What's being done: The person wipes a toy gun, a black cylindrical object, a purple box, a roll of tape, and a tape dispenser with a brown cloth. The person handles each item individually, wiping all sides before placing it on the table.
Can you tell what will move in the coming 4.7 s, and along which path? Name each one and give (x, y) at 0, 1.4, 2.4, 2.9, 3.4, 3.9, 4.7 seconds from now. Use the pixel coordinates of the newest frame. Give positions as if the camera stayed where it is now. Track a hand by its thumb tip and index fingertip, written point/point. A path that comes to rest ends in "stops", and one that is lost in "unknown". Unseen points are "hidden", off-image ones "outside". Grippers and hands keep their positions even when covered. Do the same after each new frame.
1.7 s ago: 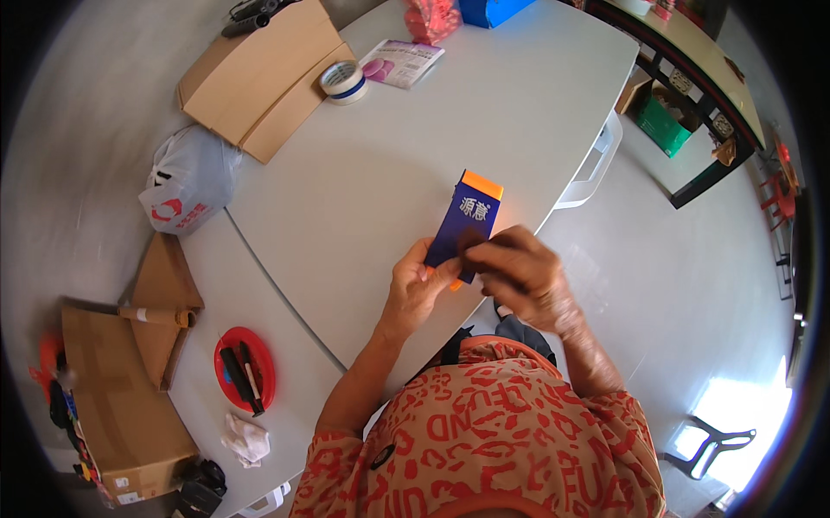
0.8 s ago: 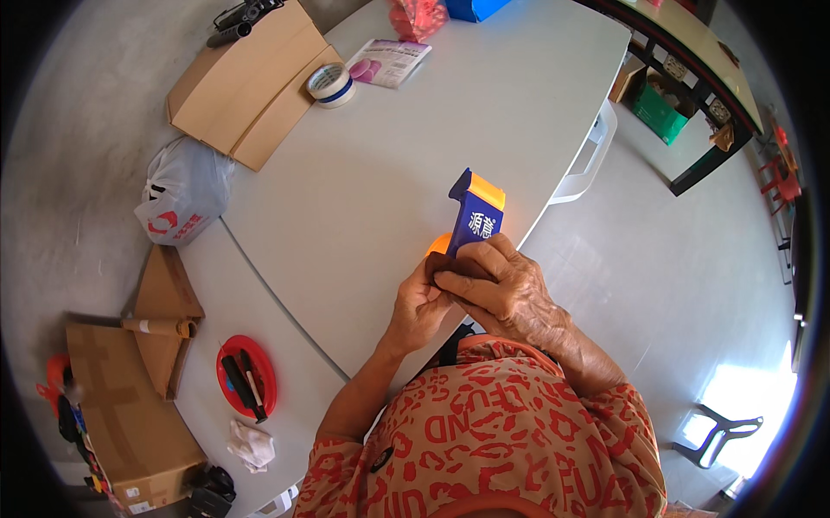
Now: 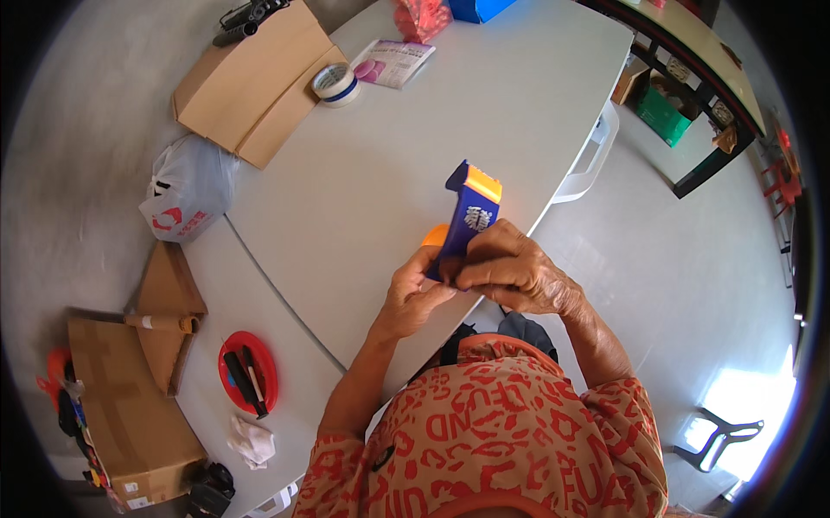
blue and orange tape dispenser: (467, 223) (461, 245) (451, 232) (396, 176) (417, 192) (424, 191) (415, 195)
brown cloth: (454, 268) (489, 198) (466, 216) (452, 242) (479, 212) (457, 227) (443, 226)
left hand: (455, 282)/(454, 251) (450, 280)/(452, 256) (423, 253)/(442, 259) (362, 202)/(397, 177) (399, 212)/(422, 185) (393, 230)/(417, 204) (374, 220)/(410, 196)
right hand: (475, 281)/(462, 268) (504, 218)/(502, 202) (470, 237)/(457, 213) (466, 270)/(454, 250) (475, 229)/(476, 201) (447, 237)/(453, 216) (442, 231)/(435, 202)

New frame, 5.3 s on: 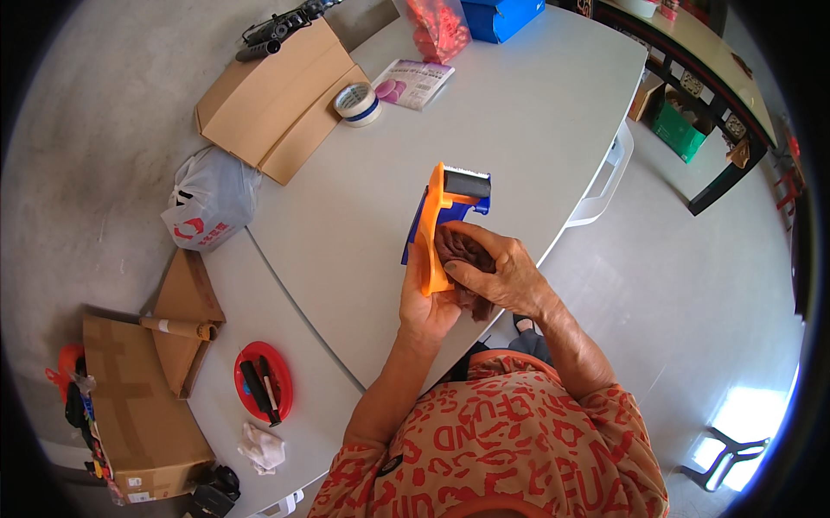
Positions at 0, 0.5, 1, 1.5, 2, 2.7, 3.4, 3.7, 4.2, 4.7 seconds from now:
blue and orange tape dispenser: (438, 223) (427, 220) (441, 219) (434, 219) (434, 221) (450, 239) (429, 236) (434, 241) stops
brown cloth: (466, 262) (436, 285) (458, 256) (444, 245) (483, 269) (487, 289) (466, 254) (472, 274) (473, 271) (473, 304)
left hand: (413, 243)/(447, 225) (406, 256)/(432, 250) (420, 245)/(443, 238) (410, 248)/(436, 228) (410, 240)/(436, 231) (440, 265)/(436, 226) (412, 247)/(434, 236) (418, 253)/(440, 240) (415, 249)/(450, 239) (408, 249)/(439, 245)
right hand: (455, 264)/(452, 229) (441, 304)/(429, 260) (462, 274)/(456, 245) (455, 272)/(443, 244) (468, 287)/(472, 256) (459, 308)/(453, 285) (465, 273)/(464, 244) (472, 284)/(468, 262) (472, 280)/(467, 247) (476, 326)/(464, 297)

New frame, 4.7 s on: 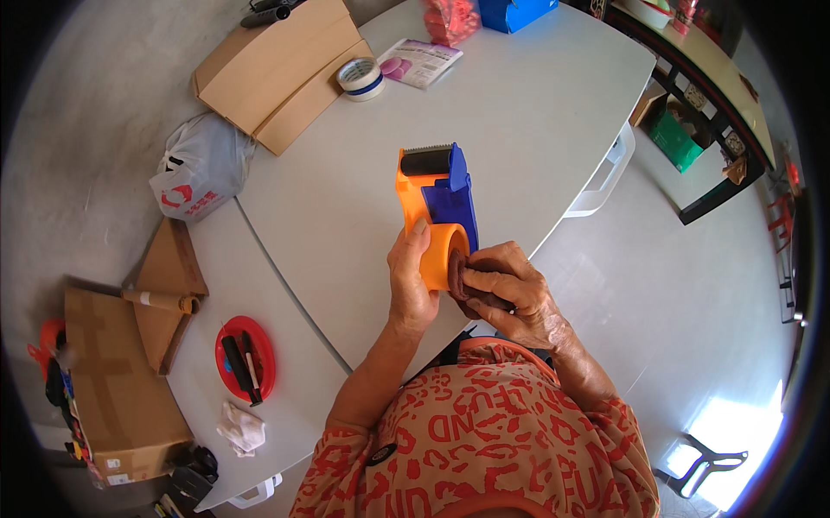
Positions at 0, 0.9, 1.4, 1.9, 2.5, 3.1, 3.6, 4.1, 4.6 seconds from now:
blue and orange tape dispenser: (437, 215) (447, 216) (455, 212) (433, 208) (409, 217) (415, 217) (452, 256) stops
brown cloth: (471, 285) (457, 285) (465, 258) (470, 262) (455, 263) (498, 268) (498, 229) (497, 218) (509, 238)
left hand: (407, 223)/(438, 222) (412, 226)/(449, 230) (429, 233)/(441, 214) (394, 213)/(445, 211) (377, 217)/(423, 213) (386, 220)/(433, 209) (421, 250)/(463, 249) (429, 260)/(455, 264) (423, 256)/(448, 258)
right hand: (472, 308)/(463, 277) (462, 308)/(451, 280) (456, 256)/(452, 225) (456, 298)/(442, 284) (446, 287)/(436, 274) (495, 284)/(498, 260) (489, 234)/(492, 207) (492, 229)/(498, 202) (504, 231)/(507, 215)

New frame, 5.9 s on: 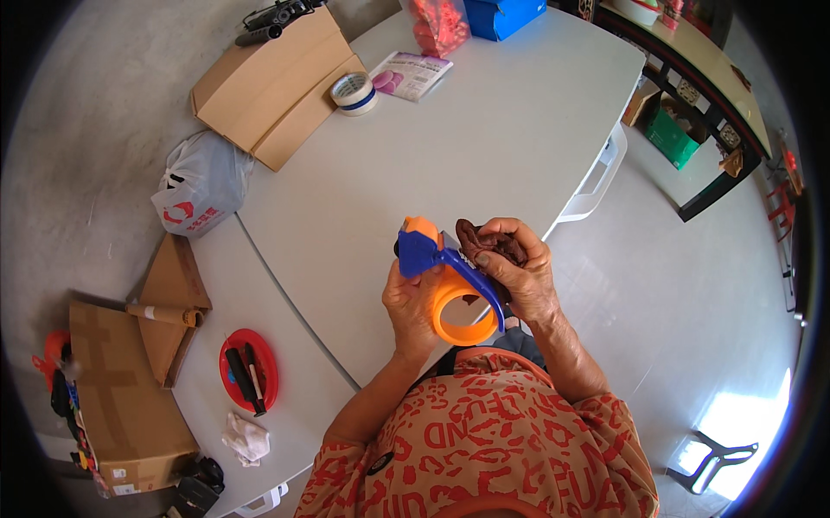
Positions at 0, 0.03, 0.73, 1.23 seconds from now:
brown cloth: (488, 247) (488, 247) (490, 237) (468, 240)
left hand: (434, 262)/(431, 243) (433, 264)/(432, 247) (438, 252)/(430, 240) (455, 283)/(435, 232)
right hand: (479, 256)/(483, 231) (478, 256)/(482, 232) (481, 240)/(488, 222) (464, 248)/(464, 226)

